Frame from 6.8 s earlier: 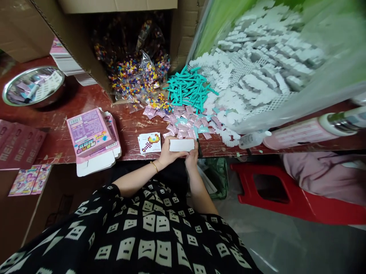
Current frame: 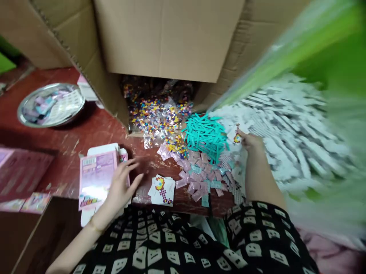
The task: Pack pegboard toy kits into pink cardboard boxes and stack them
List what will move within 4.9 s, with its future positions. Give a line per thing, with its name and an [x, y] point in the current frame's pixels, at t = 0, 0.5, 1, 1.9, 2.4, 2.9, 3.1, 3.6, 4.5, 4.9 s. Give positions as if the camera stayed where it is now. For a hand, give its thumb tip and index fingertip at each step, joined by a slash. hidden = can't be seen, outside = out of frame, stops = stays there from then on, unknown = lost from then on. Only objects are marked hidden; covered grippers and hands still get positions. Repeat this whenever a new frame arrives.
pink toy kit box: [98, 179] [98, 179] [98, 179] [98, 179] [98, 179] [98, 179] [100, 183] [108, 178] [73, 189] [65, 192]
pattern card with white pegboard: hidden [226, 136] [194, 167] [143, 177] [145, 182] [109, 177] [110, 162] [117, 147] [75, 177] hidden
teal plastic tool: hidden hidden hidden [204, 139] [134, 178] [96, 171] [100, 155] [110, 137] [62, 165] [56, 189]
bag of colorful beads: hidden [179, 146] [177, 155] [150, 193] [149, 192] [131, 179] [124, 174] [106, 162] hidden hidden
left hand: [141, 173]/[141, 164] [179, 139]/[179, 142] [180, 157]/[179, 155] [145, 187]/[144, 172] [140, 185]/[140, 172] [103, 179]/[100, 163] [88, 167]/[80, 165] [94, 153]/[93, 153] [37, 180]/[67, 166] outside/[66, 166]

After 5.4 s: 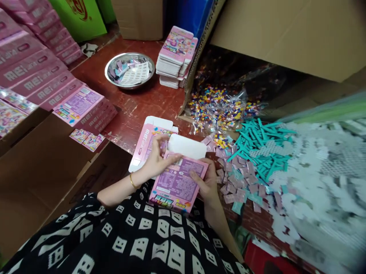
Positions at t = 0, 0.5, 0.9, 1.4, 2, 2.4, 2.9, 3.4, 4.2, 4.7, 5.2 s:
pink toy kit box: [178, 181] [181, 186] [182, 185] [185, 185] [214, 152] [76, 100] [70, 97] stops
pink toy kit box: [149, 142] [149, 142] [149, 142] [149, 142] [149, 142] [155, 147] [162, 147] [191, 172] [186, 189] [197, 160] [199, 183]
left hand: [179, 151]/[171, 137] [187, 168]/[182, 165] [188, 164]/[183, 165] [187, 170]/[184, 167] [186, 166]/[179, 144] [61, 106]/[57, 107] [161, 155]/[152, 131] [191, 161]/[188, 149] [191, 161]/[185, 162] [181, 145]/[171, 135] [189, 194]/[192, 164]
right hand: [191, 168]/[197, 161] [197, 176]/[195, 173] [203, 170]/[197, 166] [199, 174]/[199, 167] [230, 152]/[235, 150] [167, 140]/[169, 134] [156, 130]/[165, 129] [205, 156]/[216, 144] [204, 166]/[200, 164] [228, 195]/[226, 182] [210, 147]/[207, 142]

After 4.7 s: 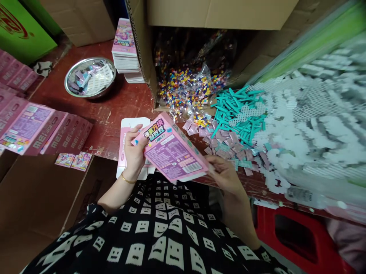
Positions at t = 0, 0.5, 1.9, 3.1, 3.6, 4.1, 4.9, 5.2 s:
pink toy kit box: [172, 149] [177, 170] [135, 146] [132, 145] [132, 145] [132, 145] [132, 145] [136, 149]
bag of colorful beads: hidden hidden [203, 117] [146, 150] [172, 145] [180, 157] [156, 154] hidden
pattern card with white pegboard: hidden hidden hidden [200, 141] [245, 108] [177, 138] [152, 133] [142, 111]
teal plastic tool: hidden hidden hidden hidden hidden [221, 129] [162, 125] [147, 110]
left hand: [151, 139]/[141, 133] [172, 183]/[168, 154] [148, 138]/[134, 120] [154, 146]/[149, 141] [172, 138]/[173, 137] [183, 146]/[177, 139] [156, 138]/[151, 125] [141, 142]/[120, 128]
right hand: [207, 172]/[205, 160] [190, 132]/[186, 128] [207, 119]/[210, 116] [206, 135]/[208, 138] [245, 103]/[262, 99] [212, 123]/[217, 122] [153, 130]/[156, 116] [144, 104]/[151, 96]

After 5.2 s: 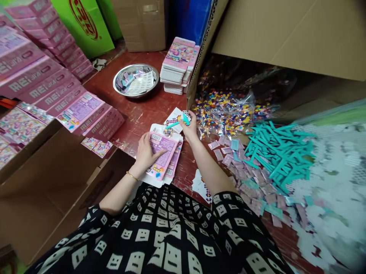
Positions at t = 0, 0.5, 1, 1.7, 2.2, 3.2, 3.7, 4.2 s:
pink toy kit box: [160, 155] [161, 150] [163, 146] [154, 150] [149, 144] [157, 139] [76, 103] [72, 104]
pink toy kit box: hidden [155, 167] [155, 167] [155, 167] [155, 167] [155, 167] [157, 154] [162, 150]
pattern card with white pegboard: [174, 120] [162, 130] [158, 144] hidden hidden hidden hidden hidden
teal plastic tool: [179, 121] [176, 128] [166, 150] hidden hidden hidden hidden hidden
left hand: [166, 150]/[150, 131] [161, 149]/[149, 134] [156, 154]/[147, 142] [151, 160]/[153, 150] unknown
right hand: [179, 115]/[187, 109] [166, 135]/[165, 125] [169, 156]/[170, 143] [168, 159]/[157, 150] [170, 157]/[158, 145] [178, 135]/[181, 118] [168, 142]/[167, 139] [163, 138]/[168, 136]

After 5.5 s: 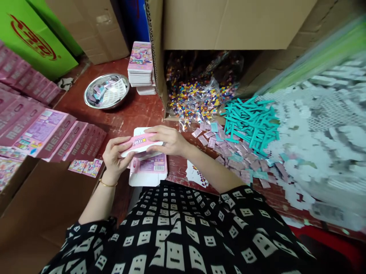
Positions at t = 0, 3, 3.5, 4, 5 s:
pink toy kit box: [142, 144] [148, 157] [153, 160] stops
pattern card with white pegboard: hidden [279, 138] [327, 136] [308, 152] [199, 140]
left hand: [135, 152]/[130, 145] [171, 156]/[168, 143] [208, 121]/[210, 112] [213, 103]/[222, 101] [195, 140]/[197, 133]
right hand: [148, 151]/[145, 141] [280, 138]/[274, 142] [327, 122]/[349, 129] [305, 146]/[313, 149] [210, 130]/[205, 126]

